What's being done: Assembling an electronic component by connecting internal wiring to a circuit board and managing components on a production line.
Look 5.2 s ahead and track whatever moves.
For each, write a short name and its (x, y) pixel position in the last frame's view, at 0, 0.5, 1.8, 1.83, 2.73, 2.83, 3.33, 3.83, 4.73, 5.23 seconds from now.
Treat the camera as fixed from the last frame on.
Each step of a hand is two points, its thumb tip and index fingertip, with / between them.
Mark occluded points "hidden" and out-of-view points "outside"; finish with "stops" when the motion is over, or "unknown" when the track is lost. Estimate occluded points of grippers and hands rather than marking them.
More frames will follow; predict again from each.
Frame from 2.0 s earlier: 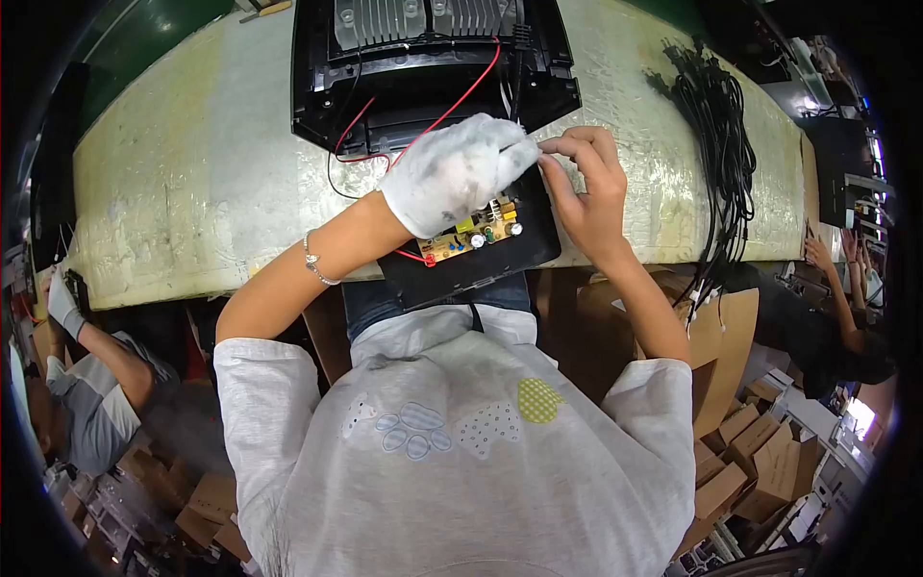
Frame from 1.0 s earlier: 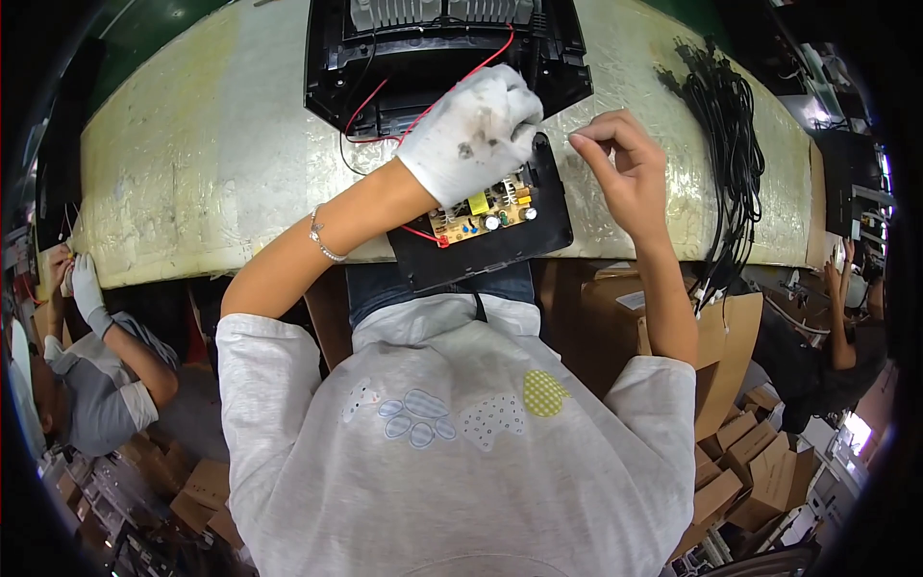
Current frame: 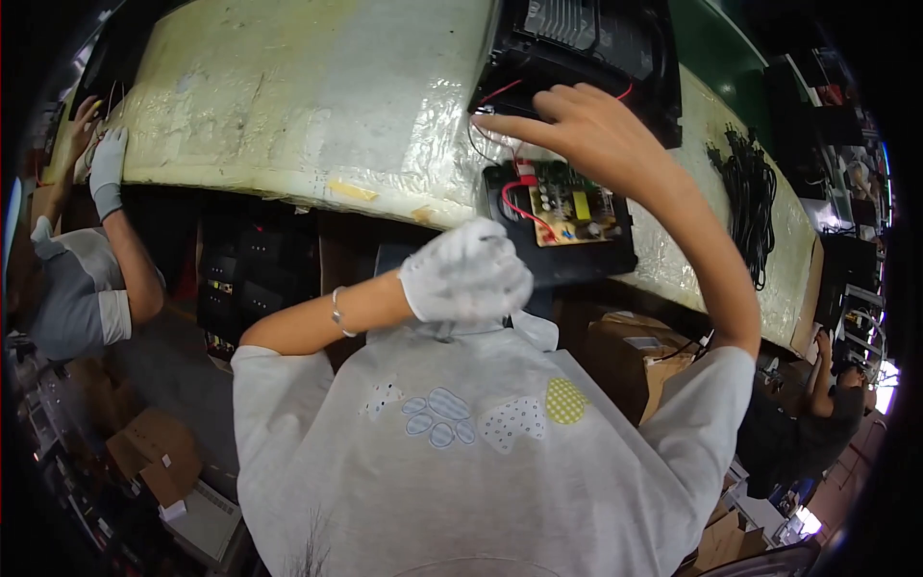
black housing with metal heat sinks: (584, 55) (584, 55) (584, 55) (584, 55) (584, 55) (584, 55) (584, 55) (584, 55) outside outside
black cover with circuit board: (562, 221) (571, 224) (597, 185) (596, 184) (595, 173) (592, 171) (587, 167) outside outside outside
left hand: (498, 293)/(515, 278) (529, 248)/(528, 188) (558, 188)/(550, 140) (558, 187)/(549, 138) (553, 181)/(553, 135) (553, 178)/(550, 132) (546, 192)/(552, 136) (574, 9)/outside outside outside
right hand: (552, 132)/(484, 117) (578, 131)/(583, 113) (596, 126)/(577, 99) (596, 130)/(579, 103) (597, 133)/(578, 102) (599, 131)/(580, 105) (612, 180)/(638, 119) (734, 67)/(747, 67) outside (729, 18)/(721, 23)

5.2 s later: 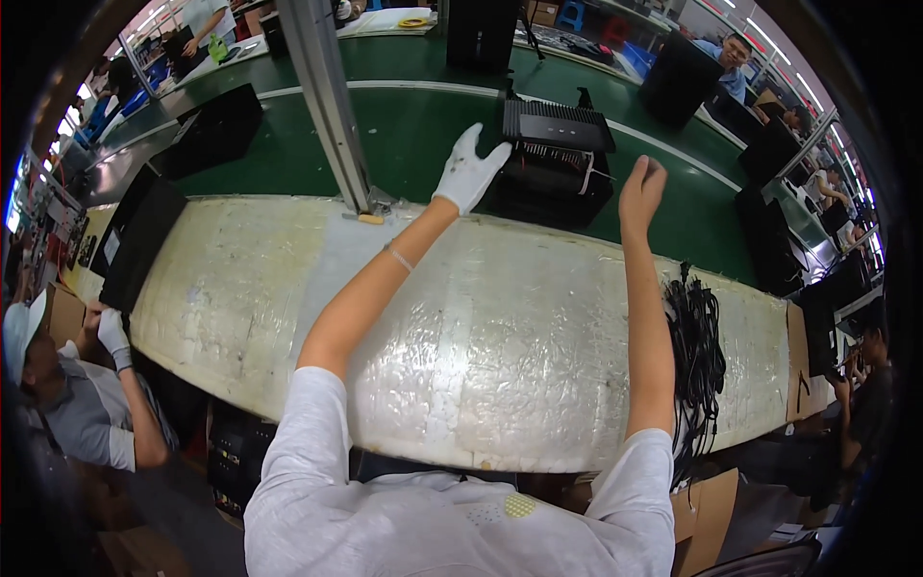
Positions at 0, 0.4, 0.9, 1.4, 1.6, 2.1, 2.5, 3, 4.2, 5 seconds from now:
left hand: (510, 153)/(482, 128) (465, 252)/(451, 224) (460, 260)/(449, 228) (468, 258)/(457, 226) (469, 261)/(464, 231) (463, 244)/(444, 213) (465, 249)/(455, 225) (468, 250)/(459, 227) unknown
right hand: (634, 159)/(631, 165) (481, 236)/(484, 220) (481, 245)/(481, 232) stops

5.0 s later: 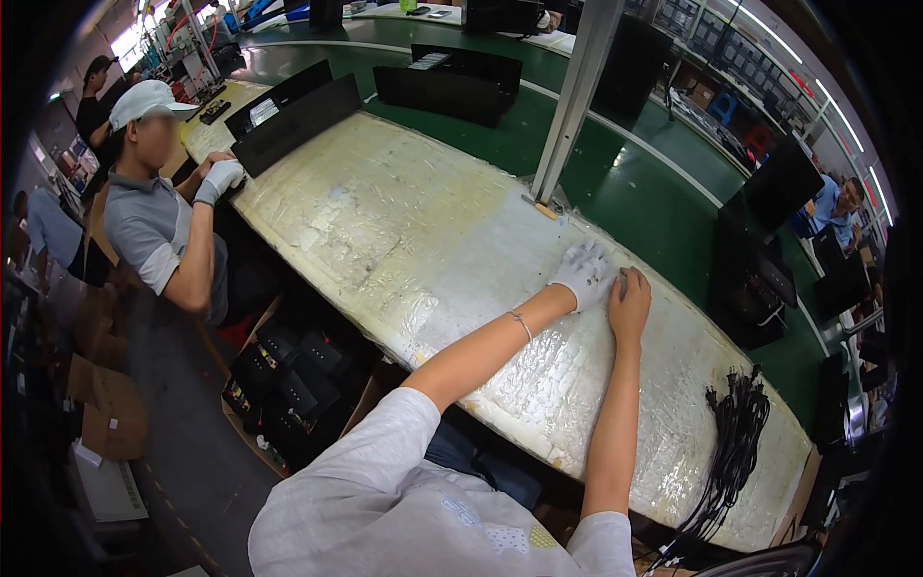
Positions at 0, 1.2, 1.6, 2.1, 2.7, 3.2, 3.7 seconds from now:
black housing with metal heat sinks: (293, 118) (293, 118) (293, 118) (357, 220) (453, 301) (600, 312) (607, 319)
black cover with circuit board: hidden (199, 154) (199, 154) (348, 174) (455, 322) (620, 283) (574, 430)
left hand: (608, 278)/(605, 255) (607, 274)/(600, 256) (606, 272)/(596, 253) (311, 166)/(262, 146) (401, 290)/(399, 262) (592, 238)/(568, 219) (518, 397)/(531, 392)
right hand: (619, 281)/(624, 269) (621, 277)/(625, 267) (618, 276)/(622, 265) (411, 280)/(440, 224) (510, 416)/(526, 362) (640, 391)/(659, 341) (635, 457)/(644, 435)

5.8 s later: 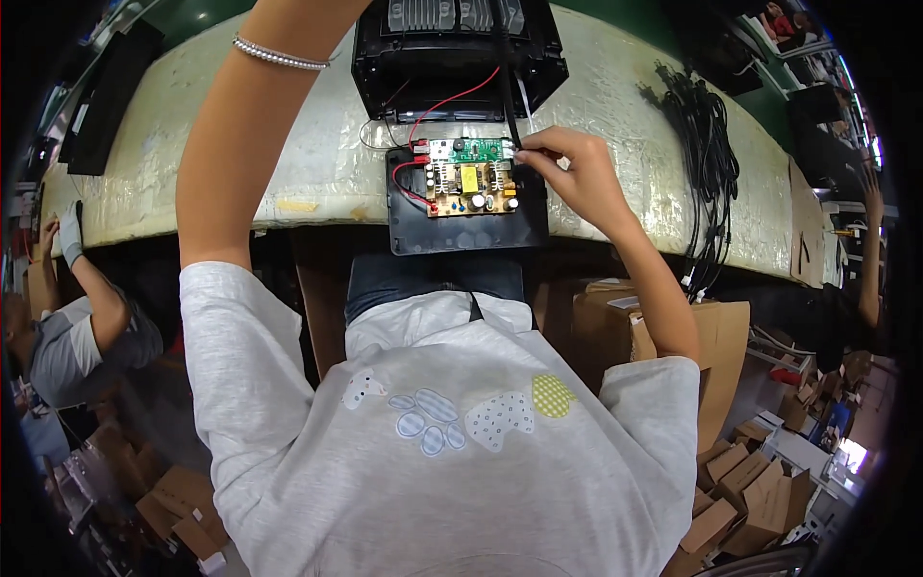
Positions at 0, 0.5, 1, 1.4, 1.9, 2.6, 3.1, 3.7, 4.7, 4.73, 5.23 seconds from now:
black power cord: (506, 79) (512, 76) (517, 74) (525, 25) (525, 25) (525, 25) (525, 25) (525, 25) (525, 25) (525, 25) hidden
right hand: (525, 159)/(524, 147) (515, 164)/(516, 159) (576, 169)/(583, 163) (563, 152)/(570, 151) (541, 142)/(540, 142) (522, 149)/(520, 137) (531, 133)/(534, 120) (539, 134)/(541, 123) (538, 127)/(542, 116) (538, 126)/(542, 115) (566, 135)/(576, 139)

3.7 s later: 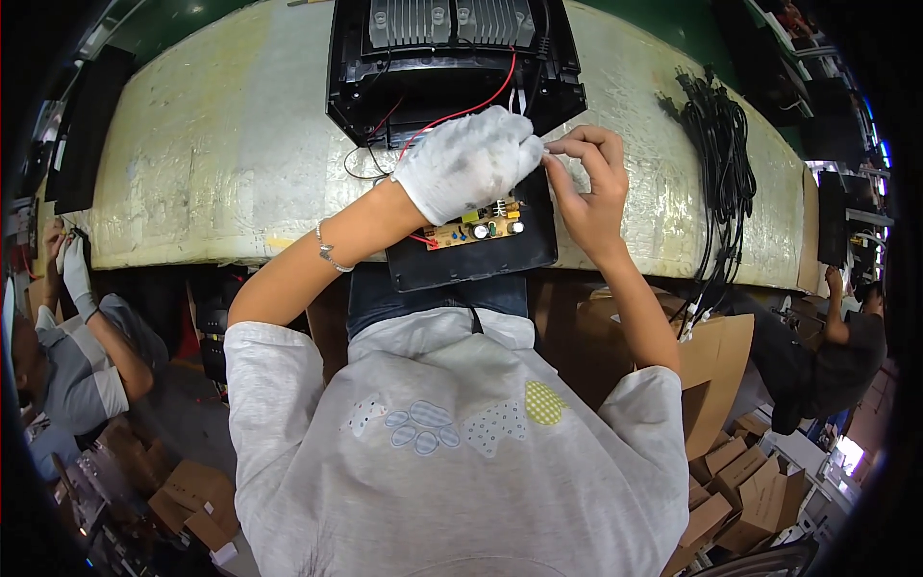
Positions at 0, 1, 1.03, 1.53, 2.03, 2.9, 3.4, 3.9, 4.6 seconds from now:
black cover with circuit board: (470, 228) (470, 228) (470, 228) (470, 228) (470, 228) (470, 228) (481, 209) (492, 236) (514, 229)
left hand: (511, 164)/(526, 149) (514, 161)/(532, 147) (515, 159)/(533, 146) (540, 156)/(535, 145) (534, 135)/(503, 118) (548, 158)/(516, 125) (425, 280)/(446, 268) (469, 318)/(447, 279) (476, 241)/(452, 181)
right hand: (548, 159)/(551, 148) (548, 151)/(552, 140) (548, 150)/(552, 139) (578, 158)/(589, 162) (550, 127)/(552, 145) (569, 160)/(587, 158) (484, 143)/(446, 127) (444, 142)/(437, 131) (456, 198)/(486, 140)

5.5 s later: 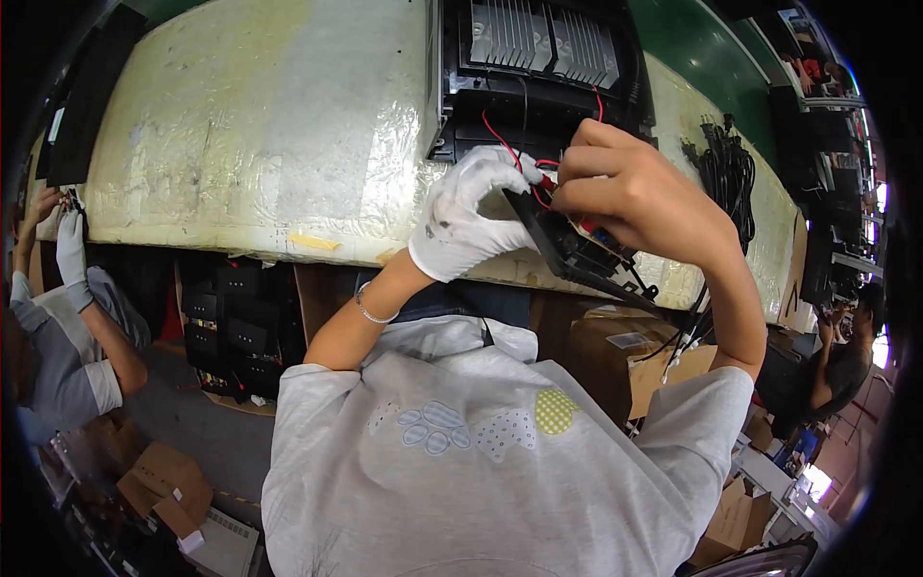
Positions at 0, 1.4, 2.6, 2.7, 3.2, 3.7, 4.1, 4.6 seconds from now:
black housing with metal heat sinks: (541, 69) (541, 69) (541, 69) (541, 69) (541, 69) (541, 69) (559, 91) outside
black cover with circuit board: (580, 245) (568, 235) (570, 225) (570, 224) (565, 234) (587, 56) (574, 18) outside
left hand: (542, 239)/(522, 189) (527, 221)/(507, 178) (512, 216)/(522, 185) (510, 217)/(519, 186) (526, 226)/(516, 188) outside (514, 67)/outside outside
right hand: (585, 214)/(576, 200) (576, 202)/(547, 182) (578, 194)/(559, 181) (583, 193)/(563, 181) (603, 239)/(637, 167) (711, 41)/(712, 24) (628, 68)/(629, 42) (626, 15)/(636, 5)

